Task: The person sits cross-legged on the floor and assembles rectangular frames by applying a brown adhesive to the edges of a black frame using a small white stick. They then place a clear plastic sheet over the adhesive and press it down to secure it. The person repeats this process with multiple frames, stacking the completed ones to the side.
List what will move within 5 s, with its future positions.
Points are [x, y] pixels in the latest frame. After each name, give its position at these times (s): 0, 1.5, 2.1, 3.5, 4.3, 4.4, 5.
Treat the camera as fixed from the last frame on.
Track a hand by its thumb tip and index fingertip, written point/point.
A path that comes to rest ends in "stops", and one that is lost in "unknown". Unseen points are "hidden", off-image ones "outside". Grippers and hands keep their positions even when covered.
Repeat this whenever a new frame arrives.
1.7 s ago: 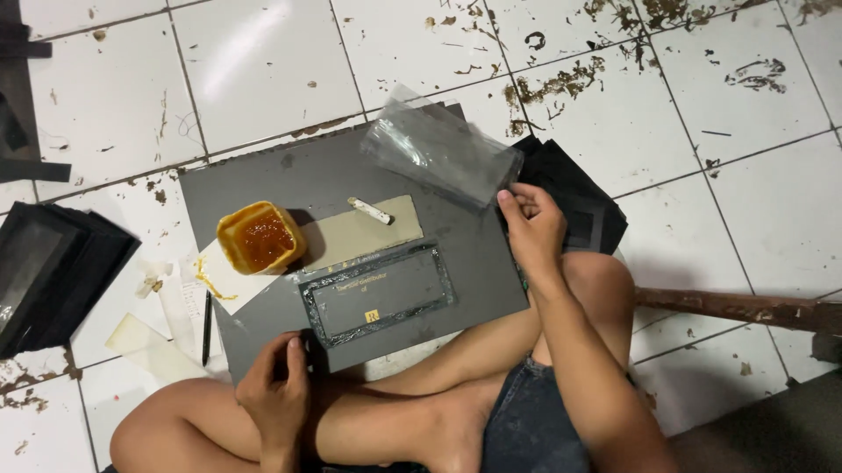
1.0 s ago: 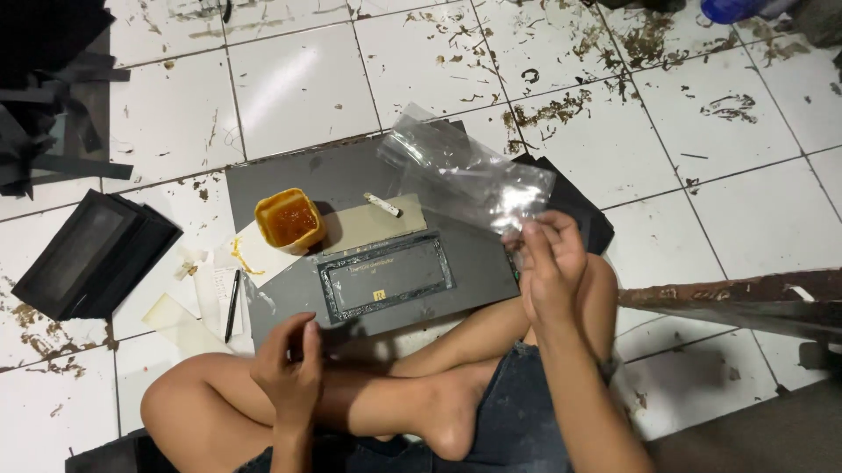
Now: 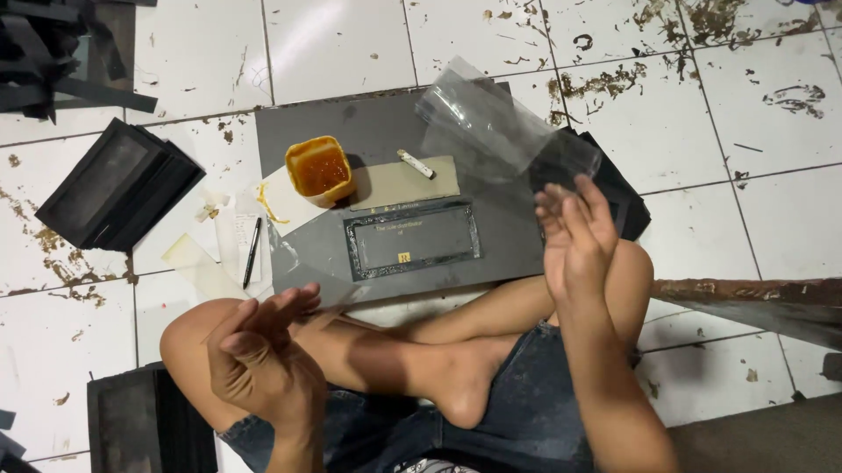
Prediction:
clear plastic sheet: [322, 310] [425, 283] [444, 242] [411, 239] stops
clear plastic sheet: [516, 135] [481, 127] stops
left hand: [238, 346]/[256, 305] [371, 290]/[379, 265] [367, 247]/[372, 228] [367, 244]/[368, 227] [355, 253]/[345, 225] [356, 253]/[344, 227] [359, 254]/[347, 235]
right hand: [570, 205]/[574, 180] [525, 241]/[485, 235] [516, 217]/[514, 208] [467, 237]/[465, 223] stops

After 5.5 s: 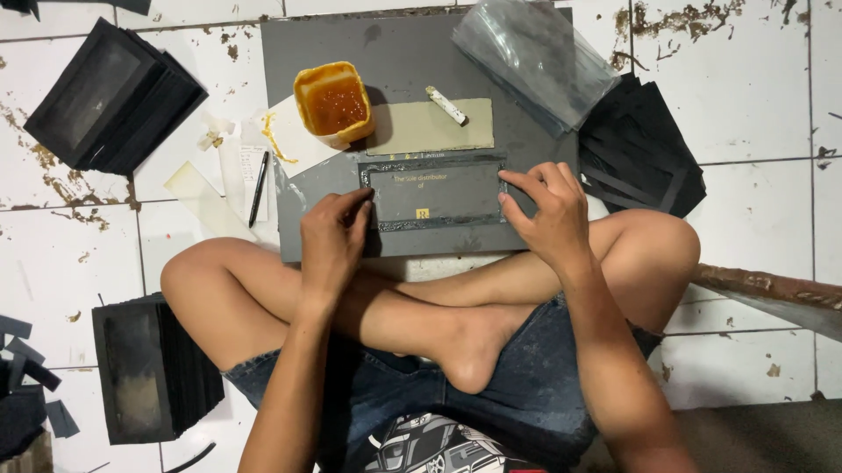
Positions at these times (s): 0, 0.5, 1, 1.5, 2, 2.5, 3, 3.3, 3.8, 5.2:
left hand: [369, 209]/[372, 194] [371, 222]/[371, 187] [372, 233]/[365, 189] [343, 201]/[357, 181] [357, 195]/[365, 177] [356, 196]/[369, 176] [350, 194]/[364, 179] [363, 204]/[365, 179] [379, 217]/[369, 176] [470, 173]/[494, 158]
right hand: [501, 195]/[501, 177] [505, 192]/[505, 176] [433, 257]/[426, 226] [470, 238]/[479, 203] [425, 213]/[431, 206] [479, 201]/[489, 197] [374, 225]/[365, 200] [386, 267]/[374, 239] [506, 246]/[500, 215] [519, 254]/[504, 230]

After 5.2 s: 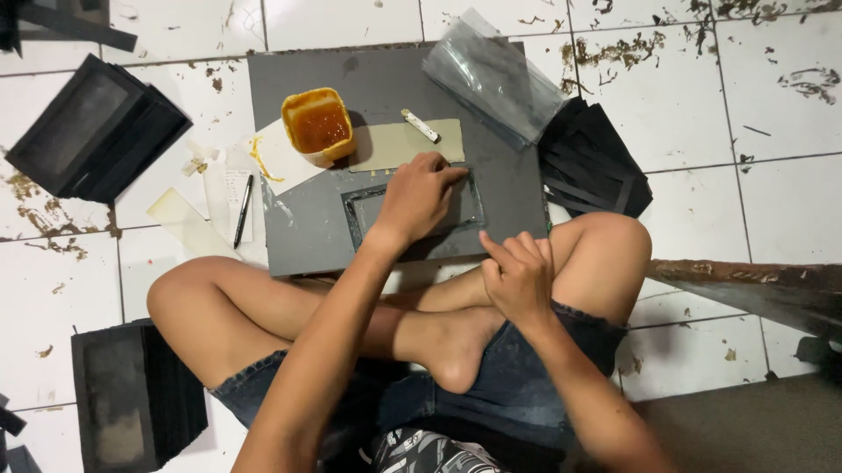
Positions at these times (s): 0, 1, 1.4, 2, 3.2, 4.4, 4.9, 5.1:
black rectangular frame: [413, 210] [416, 219] [416, 219] [416, 219] [416, 219] [416, 219] [428, 217] [431, 218]
clear plastic sheet: [413, 210] [416, 219] [416, 219] [416, 219] [416, 219] [416, 219] [428, 217] [431, 218]
left hand: [445, 187]/[466, 174] [375, 277]/[377, 246] [411, 295]/[395, 243] [372, 232]/[358, 189] [361, 194]/[360, 192] [455, 187]/[465, 186] [420, 203]/[422, 176] [420, 197]/[426, 185]
right hand: [494, 258]/[479, 237] [524, 250]/[509, 239] [461, 269]/[452, 237] [405, 241]/[406, 202] [362, 234]/[361, 217] [479, 246]/[469, 221] [509, 278]/[492, 266] [506, 274]/[492, 264]

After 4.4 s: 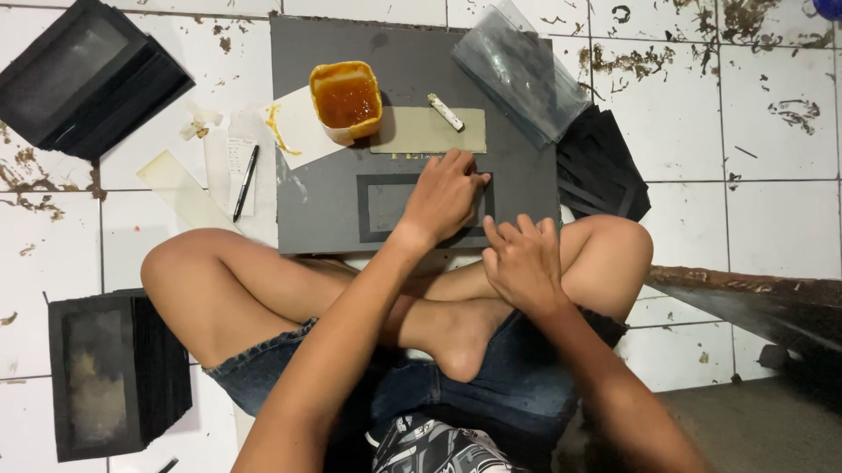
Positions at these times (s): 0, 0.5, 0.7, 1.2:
black rectangular frame: [425, 208] [445, 212] [448, 213] [498, 264]
clear plastic sheet: [425, 208] [445, 212] [448, 213] [498, 264]
left hand: [473, 184]/[481, 185] [434, 197]/[440, 170] [436, 191]/[443, 180] [472, 251]/[464, 243]
right hand: [493, 246]/[484, 220] [518, 279]/[503, 267] [516, 276]/[502, 264] [574, 262]/[547, 220]

